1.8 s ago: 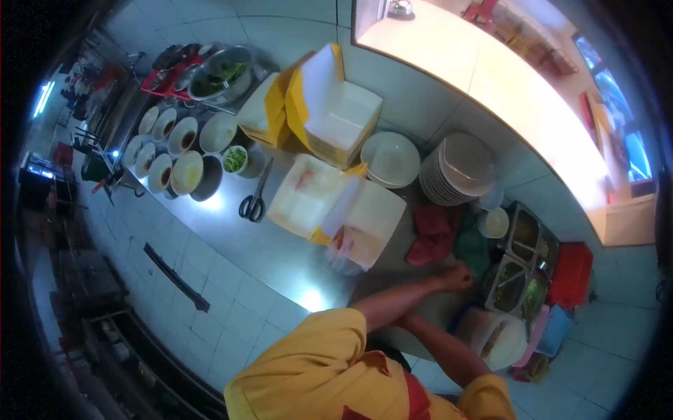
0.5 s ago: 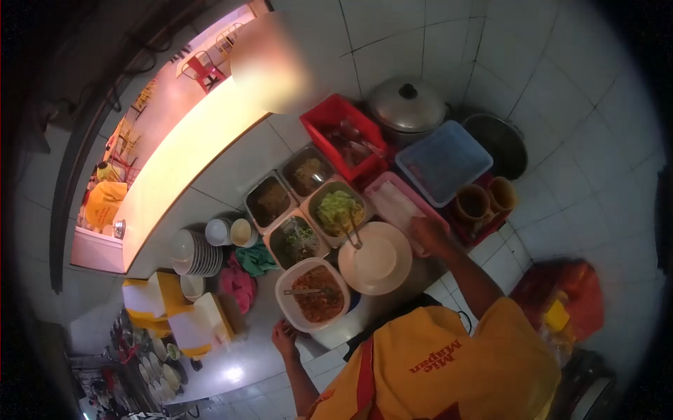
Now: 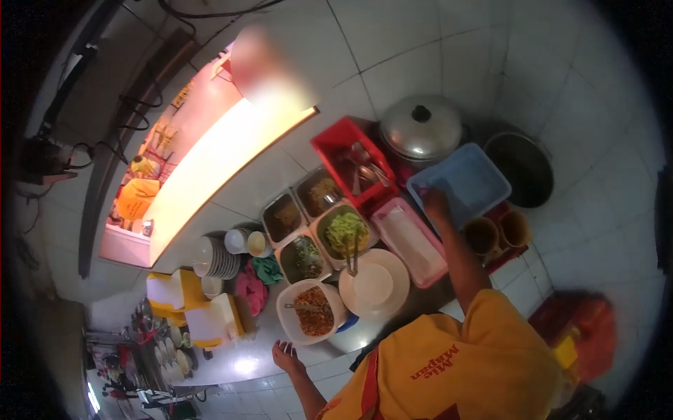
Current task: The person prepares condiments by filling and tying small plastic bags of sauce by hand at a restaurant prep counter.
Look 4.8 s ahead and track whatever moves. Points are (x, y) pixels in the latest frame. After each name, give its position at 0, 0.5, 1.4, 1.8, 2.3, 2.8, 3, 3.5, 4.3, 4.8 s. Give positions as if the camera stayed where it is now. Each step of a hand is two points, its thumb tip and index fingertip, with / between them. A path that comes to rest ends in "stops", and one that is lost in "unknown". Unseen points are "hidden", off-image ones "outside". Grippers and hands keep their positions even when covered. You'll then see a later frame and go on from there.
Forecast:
small clear plastic bag: hidden hidden (348, 293) (340, 287) (323, 299) (340, 306) (347, 298) (292, 282) (350, 278) (351, 279)
red-printed pack of plastic bags: (410, 241) (394, 222) (374, 282) (388, 269) (406, 235) stops
left hand: (275, 344)/(278, 340) (249, 334)/(254, 330) (342, 298)/(336, 301) (317, 294)/(320, 295) (309, 301)/(313, 295) (334, 302)/(340, 299) (326, 303)/(332, 301) (265, 287)/(272, 288) (334, 285)/(341, 289) (302, 278)/(327, 269)
right hand: (422, 195)/(425, 194) (402, 221)/(403, 218) (371, 284)/(366, 280) (386, 267)/(383, 263) (398, 246)/(400, 220) (376, 272)/(371, 276) (378, 261)/(374, 267) (413, 223)/(414, 226) (367, 278)/(348, 261) (365, 269)/(371, 270)

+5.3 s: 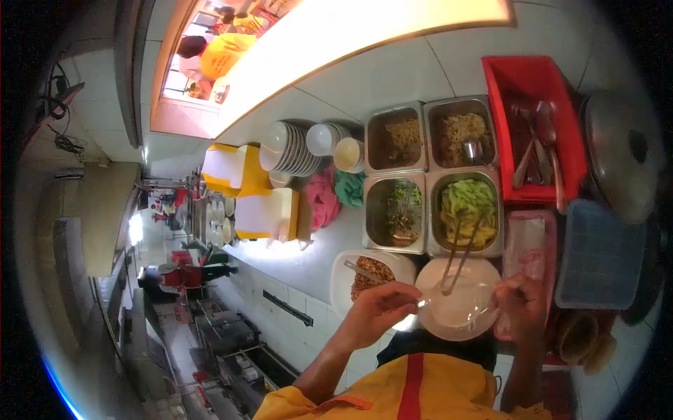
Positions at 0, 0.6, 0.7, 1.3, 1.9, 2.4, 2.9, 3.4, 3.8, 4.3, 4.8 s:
small clear plastic bag: (454, 308) (450, 307) (444, 308) (442, 318) (422, 318) (440, 349) (439, 338) (434, 342) (432, 339) (449, 333) (444, 322)
left hand: (414, 310)/(417, 295) (395, 294)/(400, 297) (395, 292)/(400, 292) (385, 298)/(388, 302) (349, 294)/(353, 296) (437, 358)/(434, 350) (426, 359)/(421, 354) (420, 328)/(409, 332) (422, 337)/(414, 336) (444, 344)/(437, 345) (435, 332)/(436, 331)
right hand: (499, 291)/(495, 294) (500, 293)/(495, 294) (507, 285)/(501, 285) (503, 300)/(499, 305) (488, 307)/(500, 310) (430, 349)/(452, 356) (442, 320)/(448, 315) (437, 334)/(435, 334) (428, 336)/(439, 326) (453, 328)/(460, 331) (447, 330)/(452, 323)

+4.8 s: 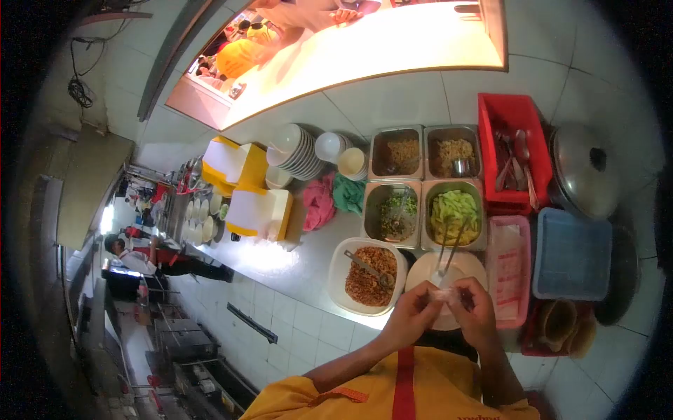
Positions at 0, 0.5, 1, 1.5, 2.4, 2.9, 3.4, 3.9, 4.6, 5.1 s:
small clear plastic bag: (446, 291) (439, 304) (437, 317) (443, 294) (436, 317) (426, 309) (432, 321) (433, 313) (419, 303) (418, 304)
left hand: (440, 300)/(440, 300) (441, 295)/(440, 289) (444, 315)/(446, 312) (448, 319)/(457, 306) (412, 289)/(426, 285) (397, 280)/(410, 275) (410, 294)/(424, 281) (405, 284)/(422, 280) (381, 264)/(398, 261) (415, 302)/(414, 289)
right hand: (449, 298)/(453, 293) (426, 326)/(431, 296) (417, 343)/(418, 307) (437, 329)/(451, 283) (433, 339)/(433, 307) (432, 352)/(429, 306) (429, 354)/(422, 311) (435, 352)/(430, 320) (443, 308)/(435, 303) (424, 320)/(418, 311)

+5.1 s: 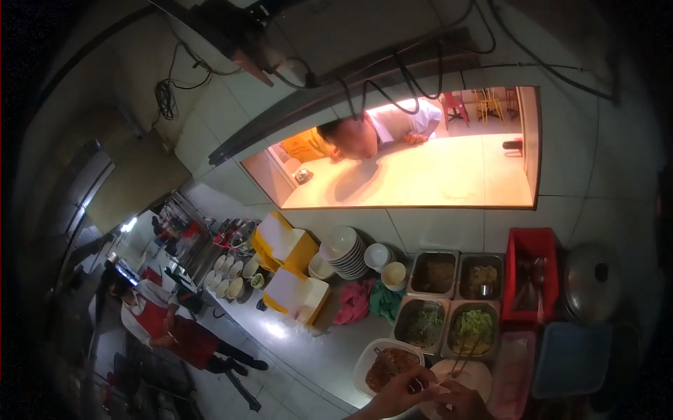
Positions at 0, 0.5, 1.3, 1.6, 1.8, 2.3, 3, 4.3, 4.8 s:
small clear plastic bag: (435, 392) (434, 395) (419, 418) outside outside outside outside (508, 417) hidden
left hand: (434, 390)/(434, 381) (436, 389)/(432, 380) (416, 409)/(413, 406) outside/(412, 419) outside (394, 414)/(391, 412) (512, 419)/outside (507, 408)/(505, 407) unknown
right hand: (438, 404)/(434, 397) (436, 410)/(436, 404) outside/(547, 413) unknown

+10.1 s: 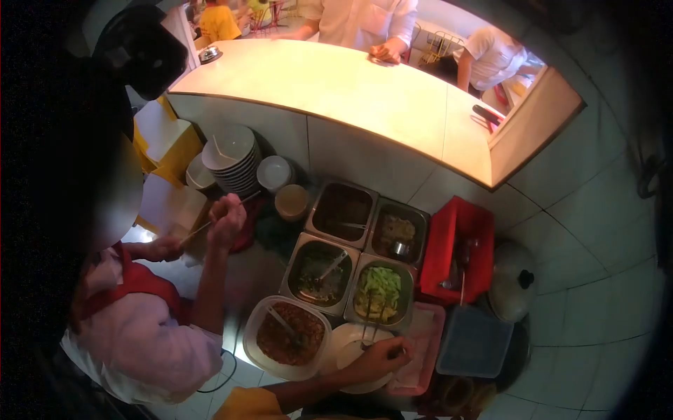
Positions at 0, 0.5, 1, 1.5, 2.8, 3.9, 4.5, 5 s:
small clear plastic bag: (406, 370) (408, 382) (431, 383) (500, 400) (498, 389) (494, 392) (481, 396) (479, 397)
yellow plastic mug: (482, 397) (482, 399) (491, 400) (521, 400) (524, 392) (510, 375) (506, 357) hidden
left hand: (410, 356)/(409, 357) (413, 365)/(413, 365) (438, 369)/(434, 370) (502, 395)/(502, 391) (504, 382)/(499, 380) (498, 384)/(495, 383) (484, 389)/(479, 389) (481, 391)/(476, 391)
right hand: (478, 408)/(473, 403) (465, 419)/(478, 405) (492, 414)/(491, 409) (529, 414)/(522, 418) (532, 399)/(523, 404) (512, 378)/(514, 378) (502, 359)/(505, 358) (485, 369)/(488, 363)

